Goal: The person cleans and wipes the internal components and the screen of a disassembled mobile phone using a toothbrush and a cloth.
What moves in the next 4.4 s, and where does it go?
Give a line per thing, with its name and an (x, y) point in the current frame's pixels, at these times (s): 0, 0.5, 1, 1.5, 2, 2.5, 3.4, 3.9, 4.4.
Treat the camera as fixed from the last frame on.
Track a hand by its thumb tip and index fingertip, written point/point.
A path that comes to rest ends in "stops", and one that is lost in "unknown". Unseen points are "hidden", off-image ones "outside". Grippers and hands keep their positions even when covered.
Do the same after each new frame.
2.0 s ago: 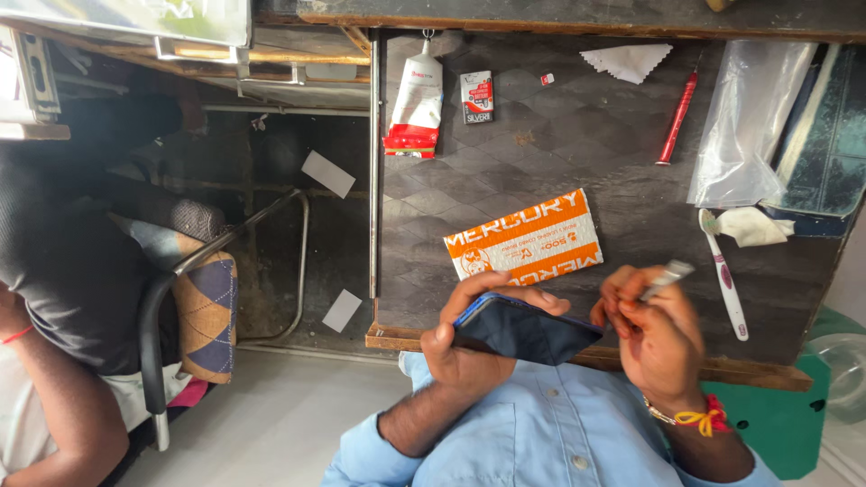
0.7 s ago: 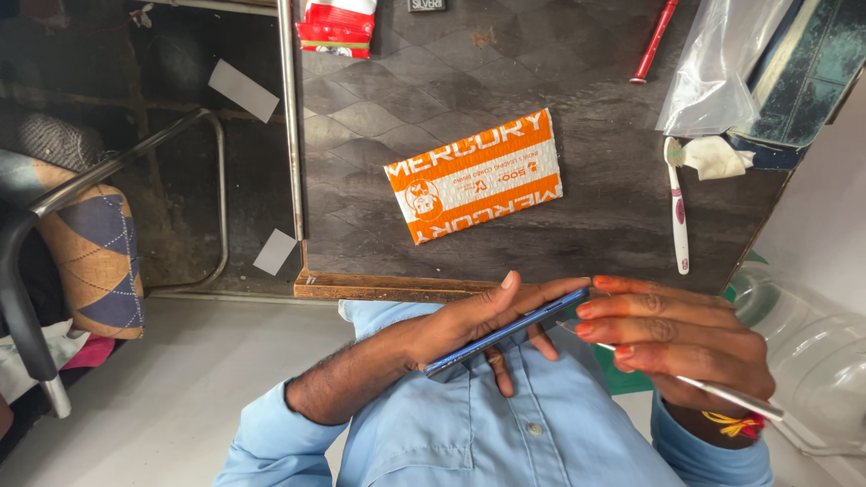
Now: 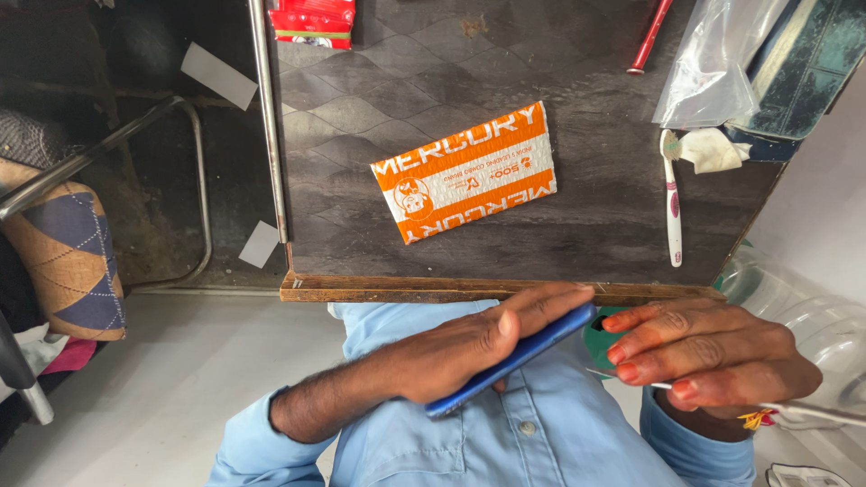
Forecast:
blue phone back cover: (511, 360) (503, 331) (499, 325) (499, 322) (498, 322) (494, 317) (488, 310) (487, 308) (490, 291)
black phone body with screen: (503, 339) (504, 338) (499, 331) (499, 329) (498, 328) (495, 329) (485, 329) (474, 343) (493, 297)
thin metal pry tool: (731, 398) (626, 380) (698, 351) (635, 361) (620, 348) (607, 373) (603, 356) (588, 300) (685, 371)
left hand: (503, 322)/(582, 292) (492, 272)/(573, 274) (482, 264)/(570, 271) (483, 262)/(567, 269) (481, 258)/(566, 268) (481, 258)/(557, 268) (477, 245)/(553, 264) (520, 334)/(542, 263) (494, 337)/(549, 235)
right hand: (697, 408)/(698, 380) (564, 372)/(583, 354) (682, 367)/(665, 357) (580, 346)/(593, 331) (566, 334)/(576, 323) (554, 338)/(569, 335) (556, 329)/(557, 323) (536, 306)/(542, 291) (684, 383)/(698, 359)

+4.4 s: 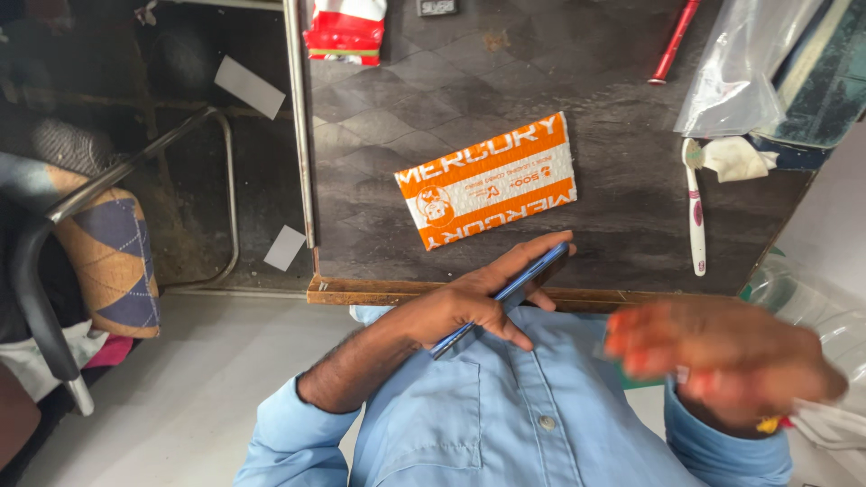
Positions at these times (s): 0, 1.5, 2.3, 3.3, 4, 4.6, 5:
blue phone back cover: (506, 294) (516, 303) (498, 296) (487, 228) (496, 286) stops
black phone body with screen: (509, 300) (503, 333) (497, 325) (511, 268) (518, 308) stops
thin metal pry tool: (704, 379) (660, 356) (640, 292) (598, 246) (737, 271) (633, 361) (637, 364)
left hand: (509, 340)/(566, 239) (530, 306)/(567, 262) (533, 312)/(558, 249) (470, 289)/(494, 194) (454, 297)/(549, 278) stops
right hand: (703, 390)/(717, 366) (602, 308)/(620, 309) (585, 278)/(594, 261) (552, 280)/(558, 240) (732, 301)/(672, 266) (615, 370)/(601, 322) (627, 374)/(612, 326)

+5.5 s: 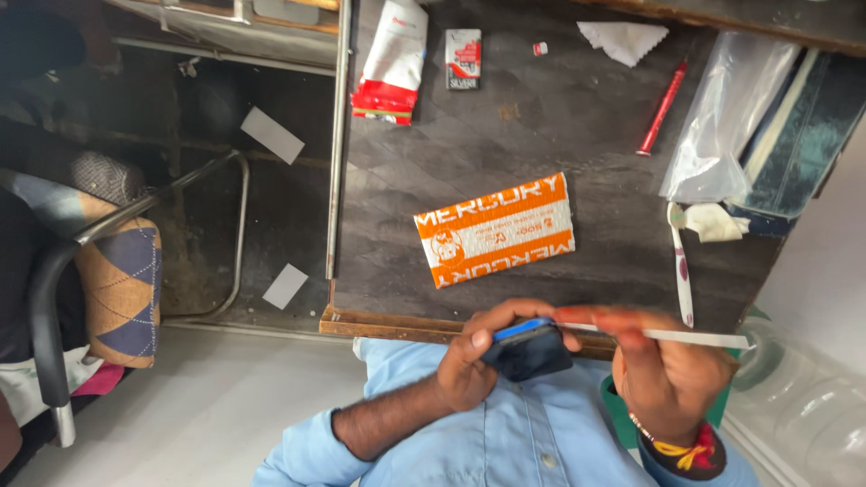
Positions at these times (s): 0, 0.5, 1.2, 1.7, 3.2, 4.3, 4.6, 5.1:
blue phone back cover: (521, 329) (490, 288) (517, 353) (517, 376) (514, 347) (534, 343) (542, 344) (540, 353)
black phone body with screen: (529, 353) (519, 332) (517, 367) (517, 382) (514, 363) (532, 359) (543, 359) (542, 364)
thin metal pry tool: (652, 334) (673, 323) (617, 379) (651, 425) (624, 400) (742, 400) (695, 394) (676, 402)
left hand: (482, 333)/(551, 314) (443, 298)/(521, 297) (479, 316)/(565, 312) (474, 346)/(576, 362) (475, 319)/(568, 327) (487, 349)/(553, 317) (480, 357)/(568, 331) (496, 371)/(570, 339)
right hand: (626, 344)/(611, 322) (668, 327)/(630, 312) (561, 360)/(574, 342) (603, 416)/(592, 399) (575, 368)/(594, 366) (679, 378)/(670, 366) (643, 380)/(651, 364) (615, 375)/(635, 363)

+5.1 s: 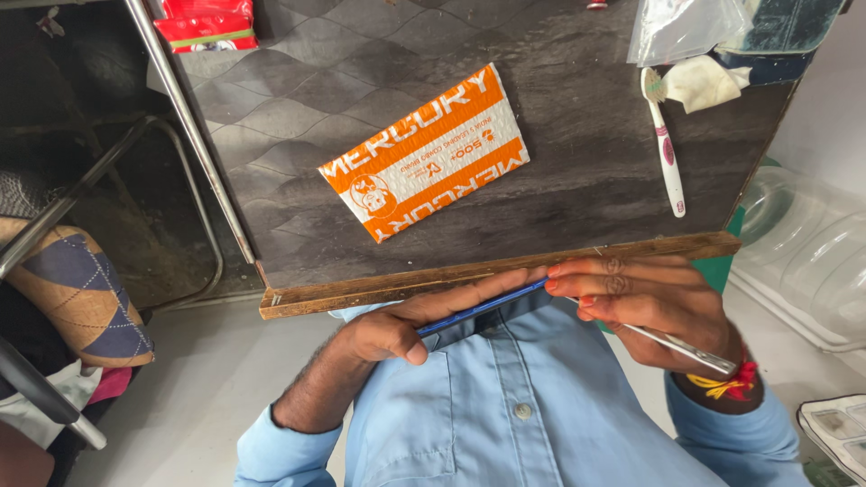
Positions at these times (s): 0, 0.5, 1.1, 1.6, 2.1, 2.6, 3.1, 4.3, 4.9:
blue phone back cover: (480, 308) (474, 299) (464, 303) (456, 304) (467, 309) (468, 307) (463, 313) (451, 312) (423, 334)
black phone body with screen: (483, 321) (478, 315) (467, 319) (459, 319) (469, 318) (466, 321) (455, 327) (435, 336) (433, 344)
thin metal pry tool: (649, 334) (605, 352) (594, 351) (573, 365) (637, 366) (560, 370) (547, 366) (512, 370) (494, 348)
left hand: (412, 355)/(526, 274) (409, 348)/(517, 264) (426, 344)/(508, 260) (418, 335)/(501, 249) (391, 322)/(518, 269) (385, 298)/(515, 269) (381, 294)/(514, 264) (379, 279)/(516, 262) (384, 278)/(520, 250)
right hand: (580, 309)/(596, 298) (554, 300)/(567, 300) (535, 306)/(552, 305) (525, 323)/(535, 315) (564, 350)/(579, 337) (510, 358)/(521, 341) (494, 357)/(502, 341) (457, 359)/(470, 344) (444, 347)/(448, 333)

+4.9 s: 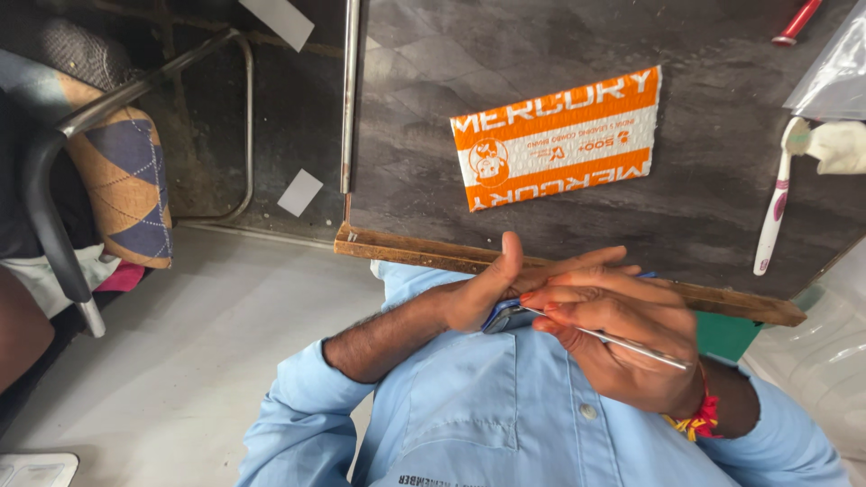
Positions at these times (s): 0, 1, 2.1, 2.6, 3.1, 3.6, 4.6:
blue phone back cover: (509, 307) (592, 259) (530, 199) (550, 192) (555, 206) (550, 216) (588, 233)
black phone body with screen: (517, 319) (599, 278) (553, 212) (554, 224) (718, 253) (712, 194) (697, 169)
thin metal pry tool: (602, 337) (770, 268) (558, 240) (594, 240) outside outside (767, 144)
left hand: (501, 240)/(620, 253) (486, 207)/(640, 221) (513, 168)/(581, 170) (510, 158)/(593, 168) (479, 144)/(573, 161) (460, 133)/(566, 157) (482, 204)/(564, 207)
right hand: (539, 324)/(559, 311) (693, 254)/(709, 226) (533, 245)/(559, 165) (584, 233)/(580, 200) (769, 246)/(827, 237) (759, 156)/(797, 142) (719, 147)/(759, 128)

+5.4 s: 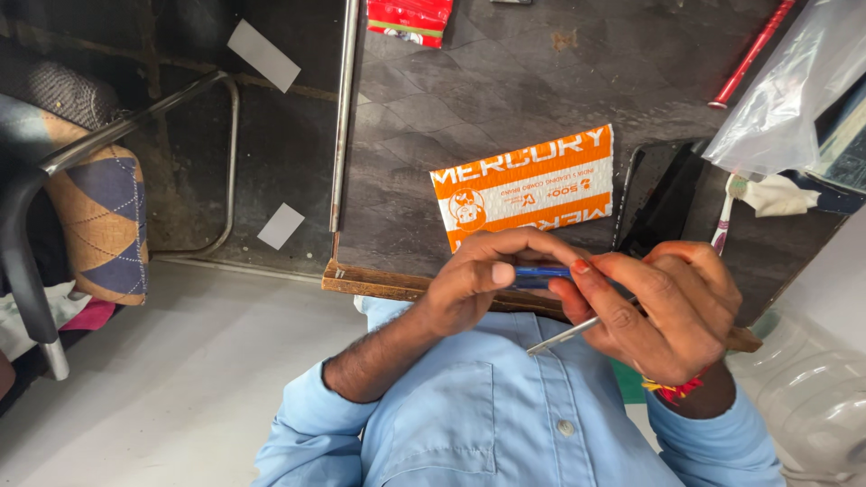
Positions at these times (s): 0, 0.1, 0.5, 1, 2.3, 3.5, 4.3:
blue phone back cover: (541, 276) (543, 276) (548, 288) (573, 309) (588, 354) (572, 366) (572, 360)
thin metal pry tool: (589, 323) (591, 324) (591, 346) (623, 381) (690, 357) (648, 411) (615, 416)
left hand: (504, 272)/(566, 267) (509, 270)/(576, 262) (515, 275)/(578, 279) (495, 322)/(570, 303) (540, 296)/(555, 278) (529, 325)/(563, 306) (538, 323)/(570, 300)
right hand: (555, 279)/(579, 265) (559, 277)/(583, 265) (570, 291)/(586, 278) (589, 315)/(607, 303) (604, 320)/(613, 294) (593, 355)/(593, 325) (605, 355)/(590, 325)

